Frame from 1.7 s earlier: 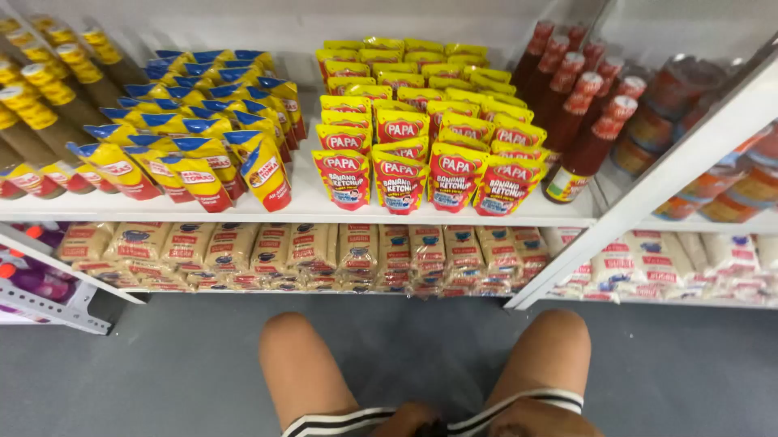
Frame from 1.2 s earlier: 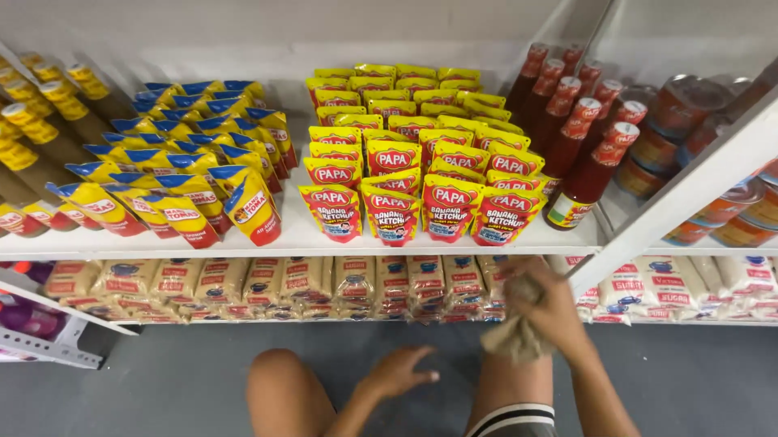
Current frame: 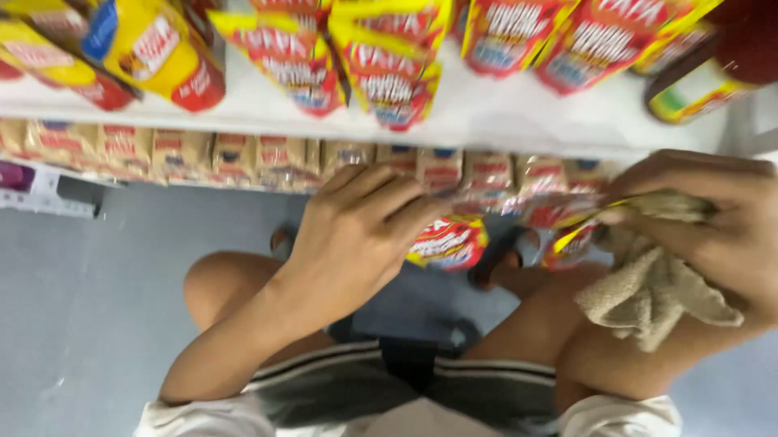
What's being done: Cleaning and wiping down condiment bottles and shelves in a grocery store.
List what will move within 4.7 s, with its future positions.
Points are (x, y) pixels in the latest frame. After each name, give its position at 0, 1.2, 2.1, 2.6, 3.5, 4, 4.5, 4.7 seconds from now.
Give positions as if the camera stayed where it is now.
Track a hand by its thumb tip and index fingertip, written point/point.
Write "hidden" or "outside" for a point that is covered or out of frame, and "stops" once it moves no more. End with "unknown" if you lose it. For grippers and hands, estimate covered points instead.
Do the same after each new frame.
beige cleaning cloth: (650, 282) (431, 260) (436, 173) (428, 139) (440, 276) (429, 274) (429, 272) (434, 276)
Papa banana ketchup pouch: (446, 240) (397, 221) (367, 219) stops
Papa banana ketchup pouch: (574, 237) (410, 224) stops
Papa banana ketchup pouch: (286, 61) (286, 61) (286, 61) (264, 11) (347, 232) (360, 238) (367, 237) (371, 234)
Papa banana ketchup pouch: (389, 79) (389, 79) (389, 79) (393, 54) (388, 258) (398, 240) (406, 239) (409, 235)
left hand: (428, 211)/(436, 207) (386, 218)/(389, 217) (280, 42)/outside (269, 12)/outside (334, 230)/(338, 223) (351, 234)/(356, 238) (360, 226)/(366, 229) (360, 228)/(370, 228)
right hand: (620, 223)/(613, 202) (419, 225)/(419, 228) (418, 125)/(445, 37) (405, 74)/outside (398, 254)/(396, 245) (406, 243)/(406, 238) (417, 233)/(417, 228) (418, 239)/(412, 224)

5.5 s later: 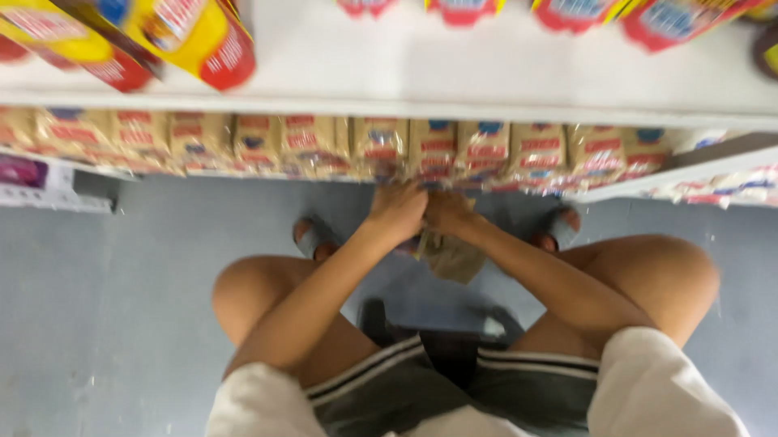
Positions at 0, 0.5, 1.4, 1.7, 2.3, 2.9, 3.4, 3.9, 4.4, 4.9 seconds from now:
beige cleaning cloth: (452, 255) (439, 245) (221, 127) (246, 135) (274, 131) (272, 153) (293, 141) (279, 133) (271, 152) (281, 133)
bunch of banana ketchup pouches: (464, 10) (464, 10) (463, 165) (362, 249) hidden hidden hidden hidden hidden hidden
bunch of banana ketchup pouches: hidden outside outside outside outside outside outside (435, 242) (380, 263) hidden
left hand: (423, 223)/(423, 203) (435, 239)/(439, 216) (232, 149)/(213, 139) (248, 152)/(231, 136) (286, 170)/(261, 149) (284, 187)/(264, 170) (296, 173)/(280, 145) (286, 173)/(247, 150) (269, 168)/(242, 141) (285, 171)/(270, 156)
right hand: (424, 217)/(429, 212) (448, 170)/(442, 149) (514, 143)/(525, 124) (391, 230)/(383, 226) (374, 220)/(371, 212) (344, 294)/(334, 284) outside (428, 210)/(465, 193) (390, 269)/(374, 258) (358, 260)/(363, 255)

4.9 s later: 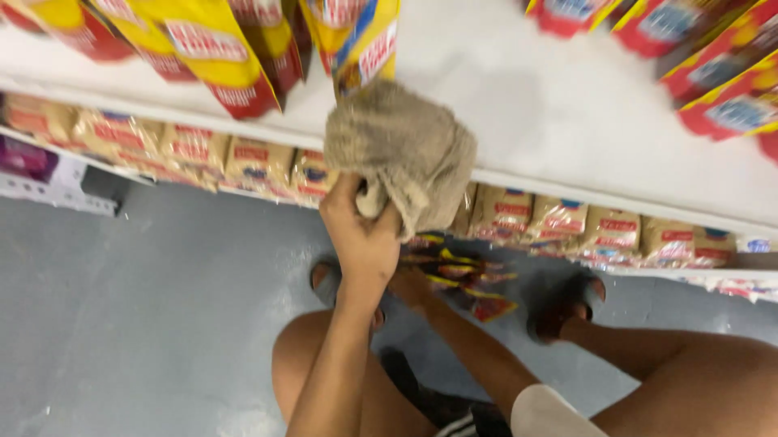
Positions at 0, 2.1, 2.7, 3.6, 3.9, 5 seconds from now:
beige cleaning cloth: (401, 152) (405, 179) (415, 194) (388, 144) (392, 137) (377, 157)
bunch of banana ketchup pouches: (735, 103) (482, 348) (436, 296) (447, 312) stops
bunch of banana ketchup pouches: hidden hidden hidden outside (766, 6) (616, 239)
left hand: (395, 191)/(383, 173) (378, 155)/(370, 146) (392, 173)/(385, 174) (384, 169)/(367, 140) (391, 161)/(375, 134) (351, 139)/(338, 128)
right hand: (381, 287)/(386, 282) (490, 339)/(473, 325) (450, 299)/(437, 284) (571, 147)/(561, 119) outside (605, 204)/(624, 199)

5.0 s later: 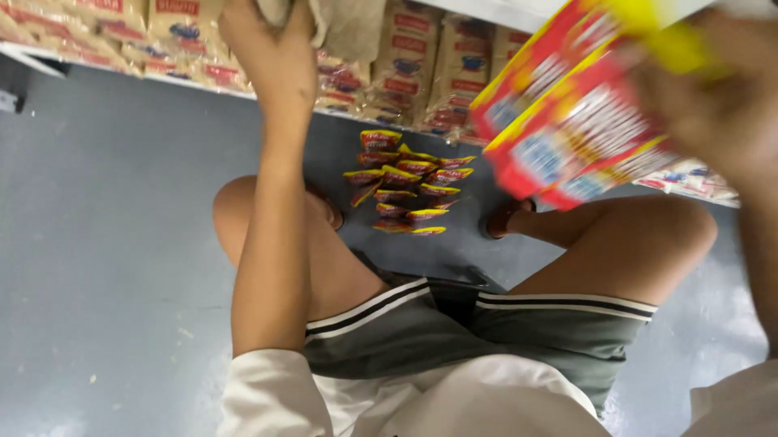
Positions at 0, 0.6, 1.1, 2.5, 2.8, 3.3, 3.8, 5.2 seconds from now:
beige cleaning cloth: (334, 24) (347, 22) outside outside outside (209, 33) (236, 60) (471, 94)
bunch of banana ketchup pouches: (583, 115) (288, 151) (311, 169) (299, 160) stops
bunch of banana ketchup pouches: hidden hidden hidden outside (468, 21) (368, 216) (341, 193) (327, 218)
left hand: outside (324, 34)/outside (364, 48)/outside (314, 31)/outside (287, 23)/outside (180, 39)/(157, 30) (204, 47)/(164, 26) (457, 133)/(450, 114)
right hand: (574, 87)/(592, 81) (323, 163)/(323, 157) (311, 213)/(304, 204) outside unknown

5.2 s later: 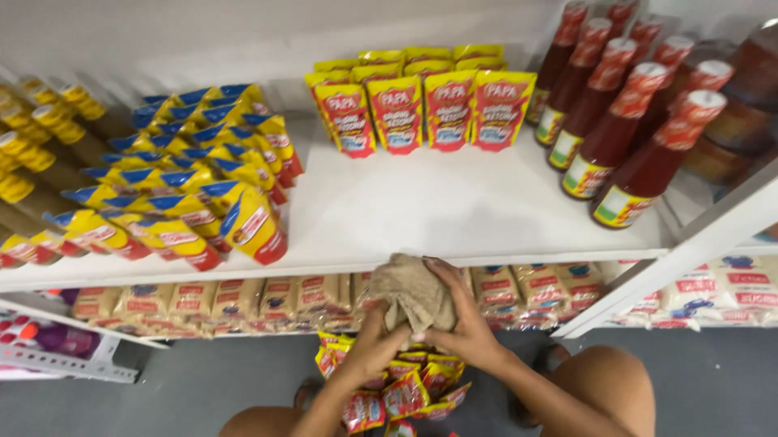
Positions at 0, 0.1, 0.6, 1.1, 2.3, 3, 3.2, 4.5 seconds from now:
beige cleaning cloth: (411, 295) (450, 271) (537, 223) (524, 216) (516, 211) (519, 211) (545, 197) (596, 211)
bunch of banana ketchup pouches: (474, 110) (474, 110) (496, 117) (468, 130) (321, 164) stops
bunch of banana ketchup pouches: (396, 115) (396, 115) (396, 115) (396, 115) (434, 124) (380, 140) (368, 115) (368, 115)
Papa banana ketchup pouch: hidden hidden hidden hidden hidden (387, 160) (412, 163) (453, 175)
left hand: (413, 322)/(414, 306) (431, 276)/(436, 267) (509, 103)/(500, 43) (479, 104)/(466, 101) (450, 91)/(437, 54) (371, 108)/(362, 96) (448, 101)/(438, 79) (447, 202)/(441, 158)
right hand: (419, 332)/(429, 263) (462, 289)/(475, 239) (547, 242)/(567, 207) (534, 239)/(552, 203) (530, 233)/(544, 197) (534, 231)/(547, 197) (554, 223)/(588, 188) (599, 220)/(625, 203)

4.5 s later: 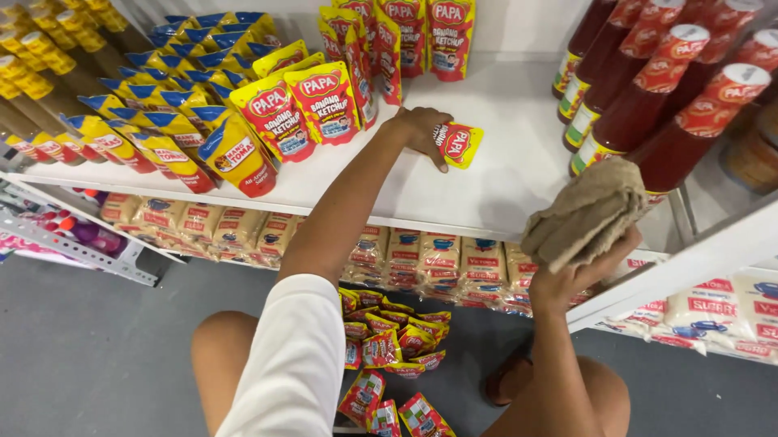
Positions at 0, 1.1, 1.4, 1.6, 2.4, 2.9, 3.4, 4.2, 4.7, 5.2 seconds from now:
beige cleaning cloth: (586, 215) (588, 190) (646, 195) (663, 206) (624, 197) (536, 191) (555, 196) (544, 194) (537, 196) (535, 192)
bunch of banana ketchup pouches: (300, 109) (299, 95) (307, 90) stops
Papa banana ketchup pouch: (450, 142) (351, 105) hidden hidden hidden hidden hidden hidden hidden hidden
red ketchup bottle: (681, 143) (681, 143) (681, 143) (675, 105) (452, 94) (362, 76) (377, 85) stops
red ketchup bottle: (630, 109) (630, 109) (630, 109) (630, 109) (630, 109) (630, 109) (630, 109) (460, 118) (347, 105) (328, 80)
left hand: (442, 172)/(450, 121) (349, 104)/(321, 51) (525, 142)/(531, 97) (638, 154)/(629, 101) (461, 114)/(430, 74) (373, 85)/(341, 63) (592, 110)/(581, 55) (479, 126)/(453, 75) (365, 115)/(330, 78) (419, 84)/(353, 38)
right hand: (585, 227)/(625, 212) (587, 209)/(621, 194) (649, 219)/(701, 217) (646, 216)/(702, 226) (638, 211)/(662, 196) (558, 211)/(562, 178) (574, 211)/(566, 199) (565, 213)/(557, 195) (557, 215)/(550, 193) (557, 209)/(551, 190)

